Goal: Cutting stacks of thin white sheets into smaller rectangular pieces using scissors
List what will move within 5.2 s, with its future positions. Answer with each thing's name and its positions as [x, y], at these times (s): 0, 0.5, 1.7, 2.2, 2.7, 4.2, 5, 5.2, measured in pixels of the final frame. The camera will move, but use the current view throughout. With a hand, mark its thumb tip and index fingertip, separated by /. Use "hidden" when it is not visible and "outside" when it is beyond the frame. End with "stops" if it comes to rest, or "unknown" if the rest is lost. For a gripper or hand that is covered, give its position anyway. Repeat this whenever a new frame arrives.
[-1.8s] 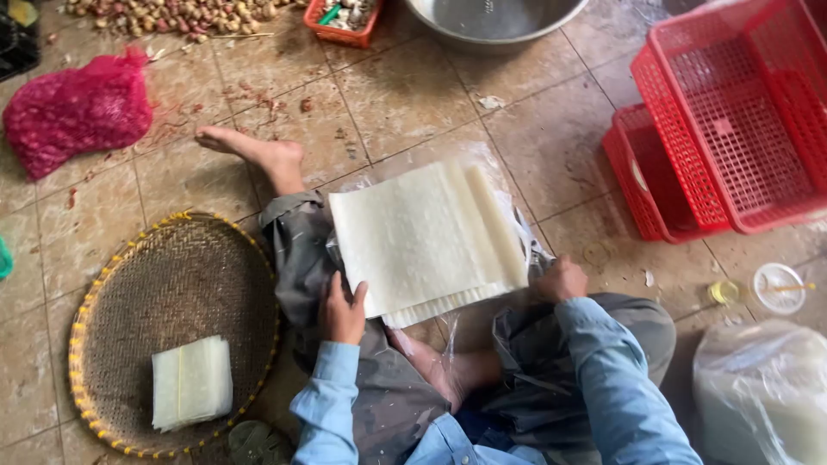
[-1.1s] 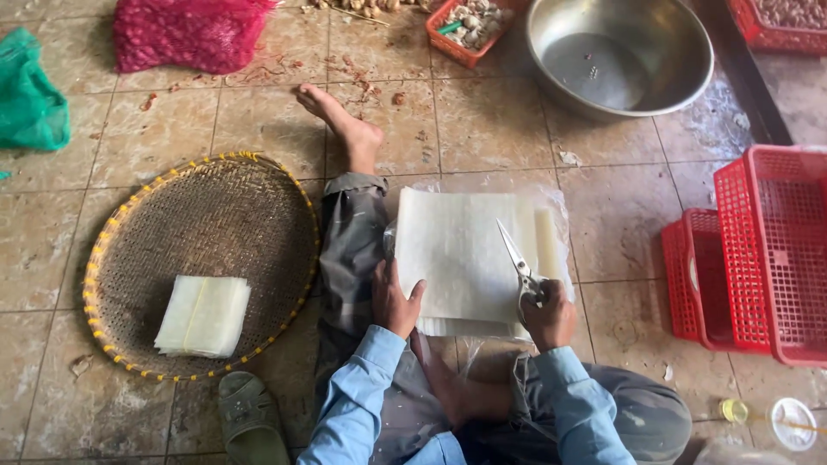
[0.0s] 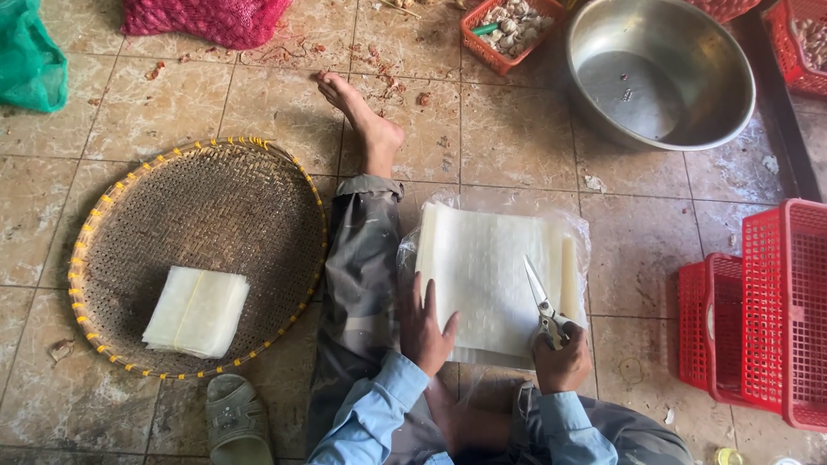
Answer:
white-handled scissors: [545, 309] [549, 311] [550, 311] [551, 312] [549, 306] [487, 392] stops
batch of thin white sheets: [488, 280] [487, 279] [491, 279] [493, 280] [488, 280] [473, 286] stops
left hand: [457, 316]/[433, 282] [462, 314]/[428, 280] [450, 285]/[430, 268] [446, 288]/[427, 257] [441, 291]/[430, 270] [424, 309]/[419, 288] [426, 319]/[422, 293] [425, 319]/[422, 294]
right hand: [545, 337]/[565, 328] [548, 339]/[568, 328] [548, 339]/[568, 329] [550, 340]/[570, 330] [549, 338]/[570, 327] [483, 414]/[477, 416] [479, 407]/[475, 412] [476, 409]/[475, 417]

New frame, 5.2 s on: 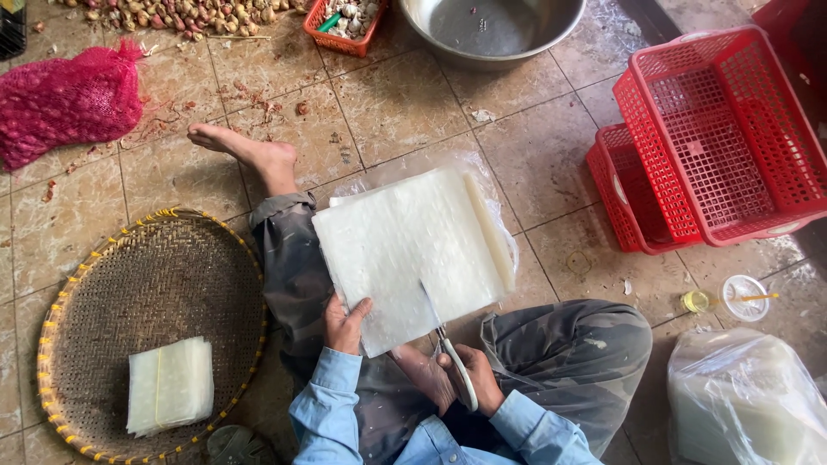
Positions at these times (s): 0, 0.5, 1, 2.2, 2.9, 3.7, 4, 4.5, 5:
white-handled scissors: [443, 340] [441, 332] [430, 318] [422, 291] [418, 274] [411, 262] [409, 255] [435, 253] [483, 264]
batch of thin white sheets: [404, 261] [404, 264] [395, 268] [391, 270] [387, 280] [379, 296] [379, 299] [393, 305] [423, 283]
left hand: [368, 304]/[357, 283] [367, 307]/[358, 286] [362, 308]/[355, 288] [367, 306]/[361, 283] [371, 313]/[363, 290] [367, 322]/[362, 299] [368, 325]/[364, 301] [375, 330]/[370, 301] [395, 355]/[389, 328]
right hand: [440, 361]/[445, 369] [433, 345]/[432, 354] [420, 332]/[422, 346] [422, 292]/[404, 302] [416, 278]/[419, 309] [408, 270]/[414, 295] [407, 254]/[407, 266] [422, 297]/[416, 282] [453, 286]/[453, 273]

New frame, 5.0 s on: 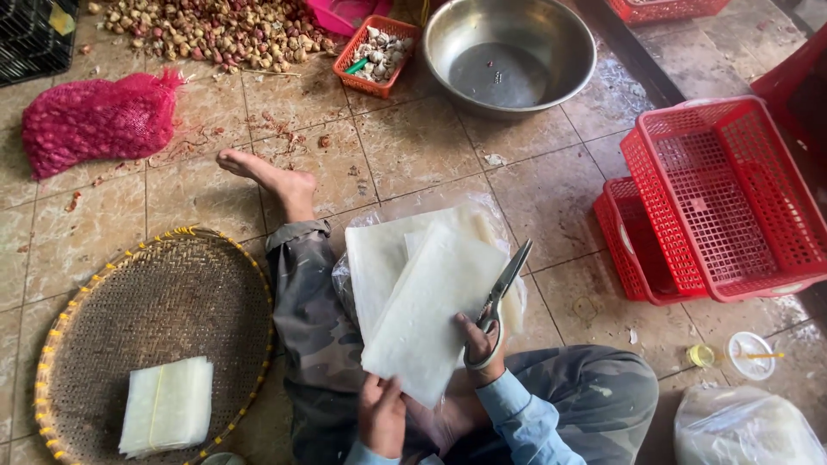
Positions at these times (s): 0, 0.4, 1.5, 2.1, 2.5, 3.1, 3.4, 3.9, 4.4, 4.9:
white-handled scissors: [494, 298] [496, 315] [457, 373] [458, 375] [449, 362] [438, 345] [432, 346] [431, 348] [499, 287] [474, 295]
batch of thin white sheets: [433, 313] [417, 312] [426, 303] [430, 302] [426, 319] [392, 338] [386, 341] [373, 343] [443, 309] [453, 303]
left hand: [399, 383]/[395, 355] [379, 356]/[366, 342] [378, 339]/[367, 321] [384, 339]/[372, 321] [384, 348]/[376, 329] [381, 353]/[377, 333] [375, 354]/[373, 335] [361, 357]/[359, 340] [436, 323]/[417, 312] [448, 318]/[429, 294]
right hand: [462, 318]/[463, 305] [463, 344]/[470, 338] [455, 397]/[449, 390] [450, 396]/[458, 408] [444, 385]/[455, 401] [439, 355]/[439, 377] [433, 357]/[437, 383] [431, 361]/[434, 380] [478, 310]/[487, 303] [480, 321]/[489, 303]

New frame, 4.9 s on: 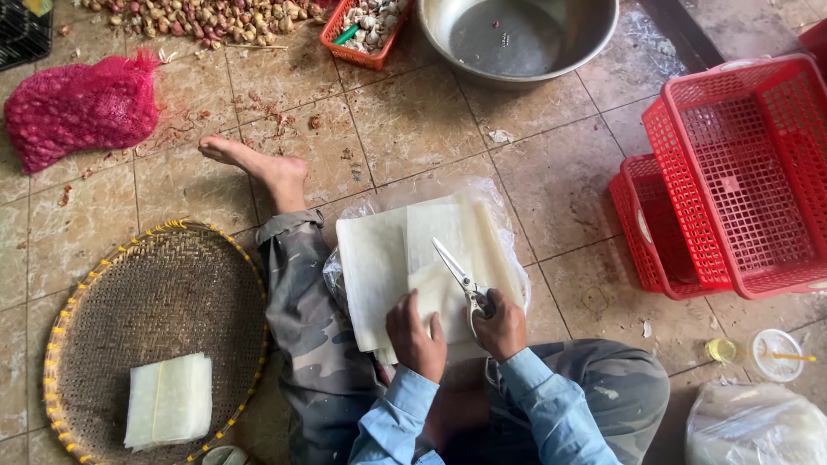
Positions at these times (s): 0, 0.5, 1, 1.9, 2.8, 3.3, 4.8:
white-handled scissors: [469, 285] [498, 290] [501, 290] [495, 285] [557, 341] [561, 351] [534, 264]
batch of thin white sheets: [442, 300] [397, 314] [236, 335] [230, 325] stops
batch of thin white sheets: [446, 245] [446, 245] [446, 245] [446, 245] [439, 309] [456, 337] [432, 284]
left hand: [439, 313]/[417, 291] [379, 332]/[363, 314] [234, 354]/[211, 357] [447, 334]/[426, 310] [431, 339]/[427, 327] [387, 332]/[405, 324] [402, 314]/[392, 305]
right hand: [475, 313]/[485, 293] [486, 315]/[497, 302] [490, 315]/[503, 307] [486, 309]/[513, 304] [528, 354]/[534, 350] [516, 368]/[536, 367] [508, 277]/[527, 269]

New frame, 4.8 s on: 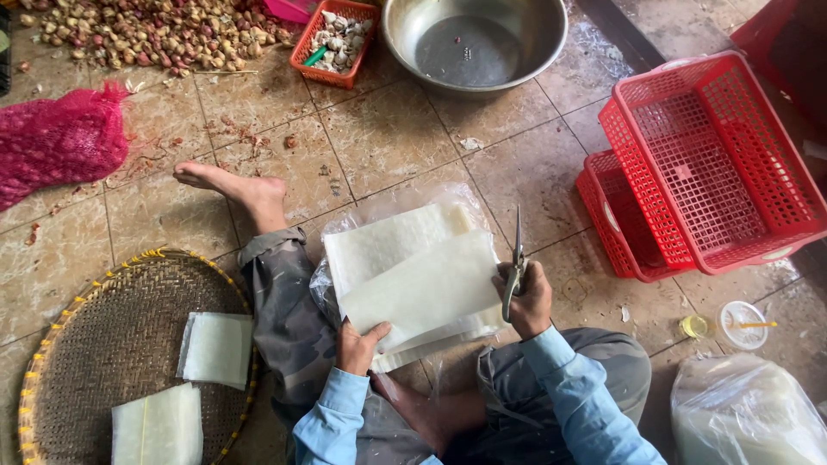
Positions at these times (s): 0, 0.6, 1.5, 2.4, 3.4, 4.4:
white-handled scissors: [517, 264] [469, 373] [451, 361] [430, 334] [453, 337] [452, 293]
batch of thin white sheets: [421, 289] [402, 280] [408, 290] [381, 324] [352, 322] [429, 295]
left hand: [393, 324]/[383, 315] [372, 329]/[365, 314] [381, 339]/[371, 321] [384, 353]/[377, 336] [359, 349]/[349, 332] [429, 305]/[396, 292]
right hand: [493, 278]/[510, 269] [470, 400]/[469, 391] [447, 384]/[454, 391] [427, 342]/[437, 370] [440, 357]/[446, 357] [464, 321]/[469, 297]

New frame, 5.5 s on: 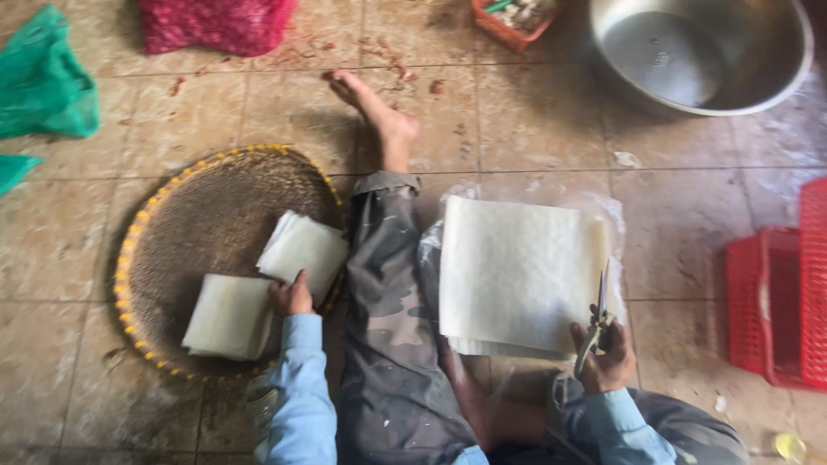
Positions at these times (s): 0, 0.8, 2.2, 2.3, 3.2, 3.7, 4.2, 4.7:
white-handled scissors: [598, 320] [575, 298] [576, 304] [577, 303] [578, 304] [576, 303] [589, 305] [572, 417]
batch of large white sheets: [514, 274] [514, 274] [522, 269] [523, 269] [537, 269] [536, 269] [518, 270] [498, 243]
left hand: [302, 268]/[284, 280] [481, 284]/[454, 259] [503, 288]/[476, 260] [497, 280]/[472, 257] [490, 279]/[471, 259] [497, 277]/[481, 253] [470, 278]/[462, 259] [449, 270]/[443, 243]
right hand: [574, 330]/[596, 315] [573, 326]/[594, 312] [572, 331]/[591, 316] [572, 331]/[592, 316] [574, 330]/[593, 315] [573, 330]/[594, 312] [576, 329]/[602, 311] [574, 440]/[549, 434]

